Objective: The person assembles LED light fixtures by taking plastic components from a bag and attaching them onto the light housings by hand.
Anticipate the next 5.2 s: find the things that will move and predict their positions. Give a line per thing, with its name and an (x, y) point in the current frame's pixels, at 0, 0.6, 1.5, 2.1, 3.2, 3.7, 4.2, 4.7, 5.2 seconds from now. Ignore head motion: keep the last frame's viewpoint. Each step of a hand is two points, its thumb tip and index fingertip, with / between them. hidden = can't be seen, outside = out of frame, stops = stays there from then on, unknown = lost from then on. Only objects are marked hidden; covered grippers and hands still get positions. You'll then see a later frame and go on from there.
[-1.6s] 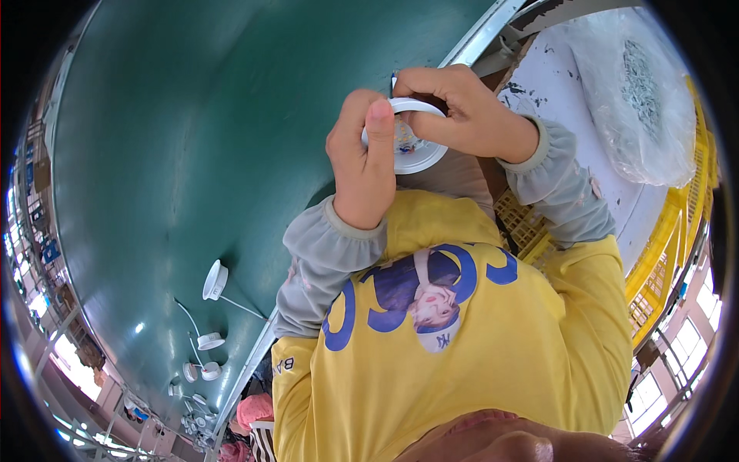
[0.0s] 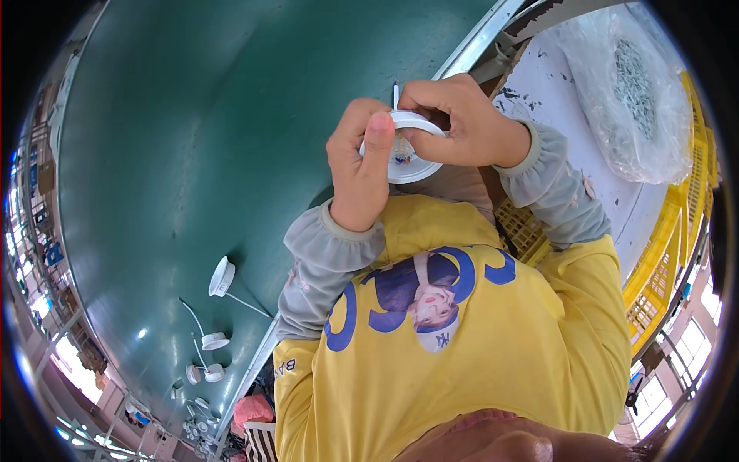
round white LED light housing with cable: (402, 147) (406, 144) (402, 144) (397, 144) (398, 140) (407, 131) (404, 135) (401, 138) (403, 144)
left hand: (378, 113)/(396, 122) (385, 107)/(397, 124) (384, 109)/(393, 126) (379, 101)/(386, 124) (369, 101)/(387, 117) (395, 109)/(397, 104) (394, 111)/(392, 106) (393, 112)/(386, 106) (395, 120)/(389, 111)
right hand: (416, 134)/(417, 124) (410, 135)/(423, 123) (399, 144)/(420, 122) (395, 148)/(423, 126) (408, 126)/(408, 116) (413, 120)/(412, 110) (414, 123)/(420, 116) (412, 125)/(421, 118) (414, 133)/(430, 123)

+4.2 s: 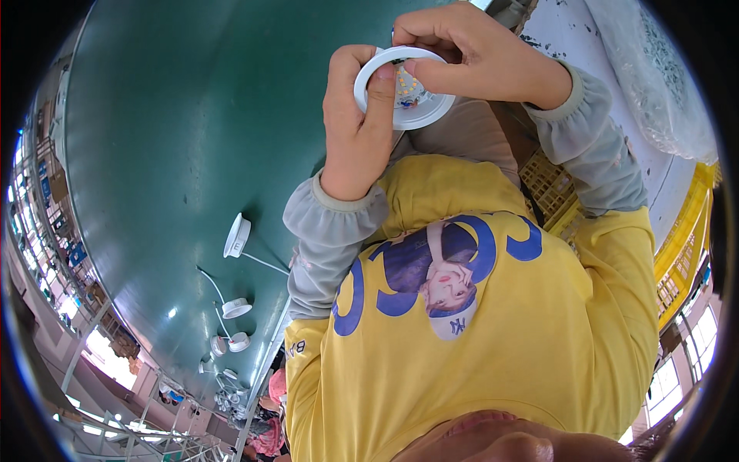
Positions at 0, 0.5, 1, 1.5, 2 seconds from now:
right hand: (412, 76)/(420, 69) (411, 78)/(421, 70) (414, 87)/(431, 75) (416, 93)/(420, 84) (407, 89)/(411, 80)

